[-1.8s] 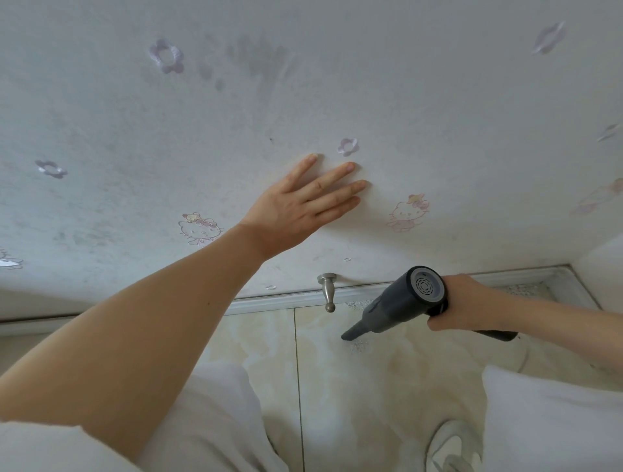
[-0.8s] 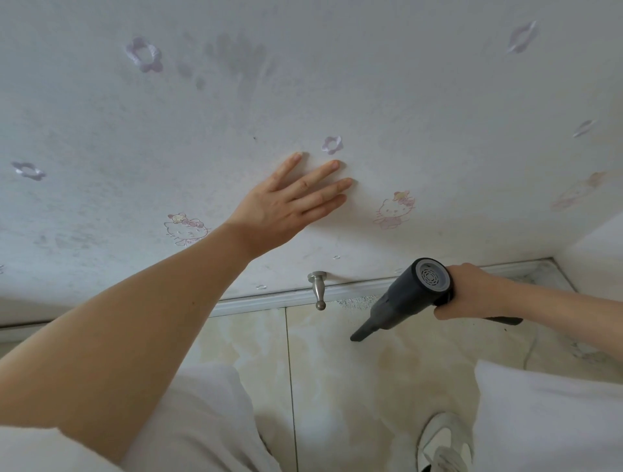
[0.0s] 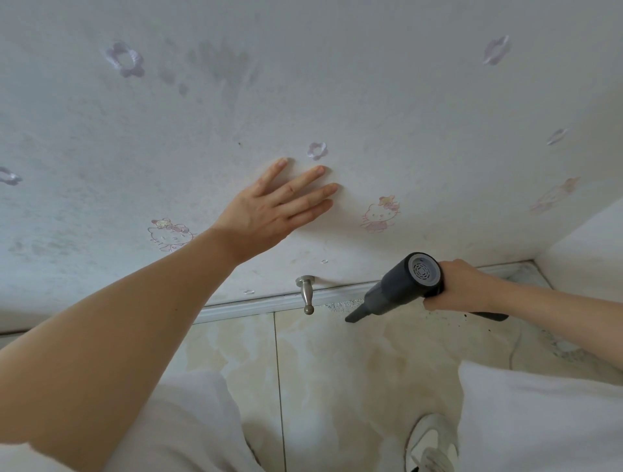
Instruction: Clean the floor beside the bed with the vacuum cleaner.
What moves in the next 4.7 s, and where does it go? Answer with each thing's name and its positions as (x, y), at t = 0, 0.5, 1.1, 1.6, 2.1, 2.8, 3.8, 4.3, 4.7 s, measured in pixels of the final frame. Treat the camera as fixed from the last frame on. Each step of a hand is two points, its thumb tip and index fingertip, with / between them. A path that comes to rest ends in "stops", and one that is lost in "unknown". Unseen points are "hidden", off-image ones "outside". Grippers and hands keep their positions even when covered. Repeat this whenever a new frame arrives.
black handheld vacuum cleaner: (407, 282) (397, 280) (378, 288) (398, 279) (421, 276) (431, 282) (421, 261) (447, 263) (464, 265)
left hand: (295, 211)/(334, 193) (295, 214)/(333, 194) (289, 207)/(331, 192) (306, 209)/(346, 191) (315, 207)/(358, 190) (360, 205)/(395, 190) (371, 209)/(413, 190) (365, 201)/(415, 195) (364, 202)/(411, 195)
right hand: (429, 300)/(437, 292) (417, 301)/(423, 292) (389, 307)/(389, 292) (413, 296)/(414, 283) (437, 295)/(440, 284) (446, 305)/(453, 295) (438, 281)/(447, 273) (463, 284)/(476, 275) (479, 290)/(492, 282)

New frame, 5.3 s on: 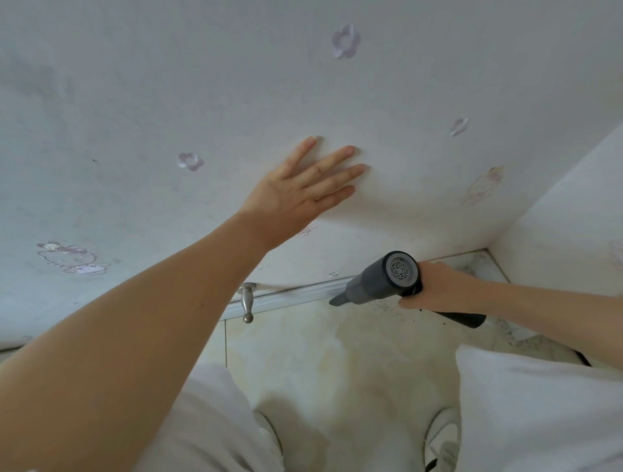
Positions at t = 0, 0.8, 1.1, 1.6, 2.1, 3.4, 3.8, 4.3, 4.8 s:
black handheld vacuum cleaner: (389, 276) (388, 277) (405, 273) (420, 276) (427, 281) (427, 298) (429, 308) (382, 291) (418, 278)
left hand: (311, 199)/(359, 179) (309, 200)/(360, 180) (314, 207)/(364, 182) (313, 203)/(364, 181) (316, 204)/(366, 181) (315, 204)/(367, 181) (314, 203)/(367, 181) (313, 203)/(368, 180) (328, 198)/(378, 178)
right hand: (403, 301)/(410, 290) (400, 299)/(403, 284) (416, 298)/(423, 285) (435, 302)/(440, 293) (445, 308)/(448, 297) (454, 322)/(451, 311) (460, 333)/(457, 322) (407, 311)/(404, 299) (438, 304)/(438, 292)

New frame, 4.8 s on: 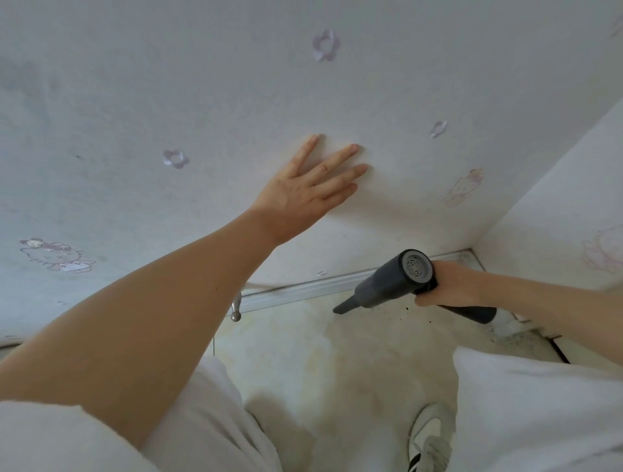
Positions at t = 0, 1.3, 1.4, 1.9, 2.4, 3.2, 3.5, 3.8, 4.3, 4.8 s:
black handheld vacuum cleaner: (401, 275) (439, 263) (441, 262) (450, 272) (447, 278) (465, 281) (476, 279) (480, 286) (493, 279) (492, 283)
left hand: (313, 197)/(362, 178) (344, 191)/(386, 176) (343, 192)/(387, 176) (344, 196)/(388, 175) (345, 197)/(389, 175) (343, 197)/(388, 176) (341, 194)/(388, 176) (340, 189)/(384, 178) (366, 189)/(409, 172) (379, 186)/(419, 171)
right hand: (420, 301)/(420, 289) (449, 291)/(450, 283) (450, 290)/(451, 282) (464, 301)/(463, 294) (463, 307)/(465, 299) (484, 313)/(486, 306) (490, 310)/(492, 302) (501, 320)/(502, 310) (506, 310)/(512, 305) (507, 317)/(508, 308)

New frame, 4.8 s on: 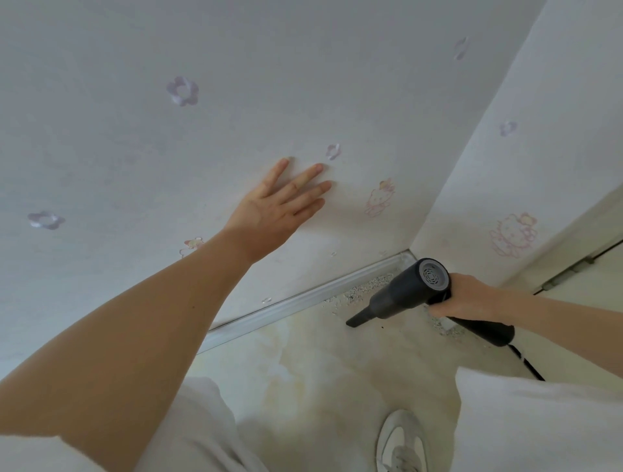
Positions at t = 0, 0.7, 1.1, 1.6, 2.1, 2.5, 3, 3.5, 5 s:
black handheld vacuum cleaner: (417, 285) (402, 286) (402, 282) (396, 285) (388, 284) (372, 276) (386, 279) (394, 281) (430, 275)
left hand: (293, 210)/(327, 191) (292, 209)/(327, 189) (293, 209)/(327, 190) (293, 211)/(328, 191) (301, 210)/(331, 192) (322, 213)/(350, 192) (364, 209)/(390, 189) (362, 207)/(390, 188) (356, 212)/(392, 192)
right hand: (433, 315)/(434, 307) (418, 313)/(422, 305) (416, 308)/(421, 301) (411, 309)/(415, 301) (401, 308)/(402, 299) (388, 296)/(388, 285) (395, 300)/(395, 290) (402, 303)/(402, 291) (432, 298)/(435, 285)

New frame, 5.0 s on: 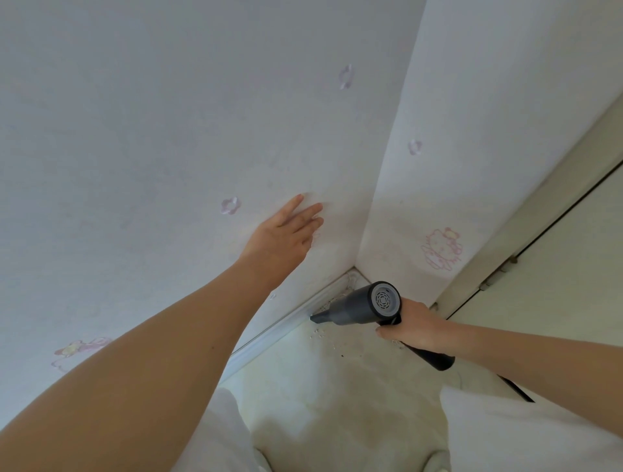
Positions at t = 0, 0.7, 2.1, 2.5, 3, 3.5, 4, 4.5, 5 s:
black handheld vacuum cleaner: (372, 305) (378, 311) (416, 325) (432, 323) (422, 320) (392, 308) (374, 302) (377, 295) (388, 286)
right hand: (378, 330)/(379, 315) (386, 342)/(387, 332) (433, 354)/(432, 345) (444, 352)/(446, 343) (435, 348)/(438, 340) (405, 337)/(406, 330) (384, 332)/(385, 324) (386, 325)/(389, 320) (392, 315)/(395, 307)

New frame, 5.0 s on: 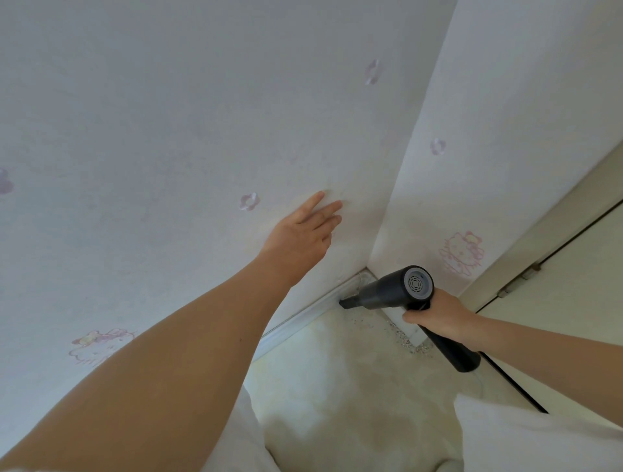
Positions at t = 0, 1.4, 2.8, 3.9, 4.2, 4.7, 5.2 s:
black handheld vacuum cleaner: (403, 289) (416, 286) (417, 298) (412, 309) (432, 308) (450, 320) (437, 317)
left hand: (301, 251)/(332, 223) (329, 242)/(358, 215) (325, 243)/(356, 216) (314, 246)/(351, 217) stops
right hand: (407, 319)/(410, 310) (408, 308)/(415, 288) (414, 322)/(413, 296) (412, 338)/(415, 325) (429, 336)/(428, 318) (450, 348)/(455, 332) (437, 345)/(436, 313)

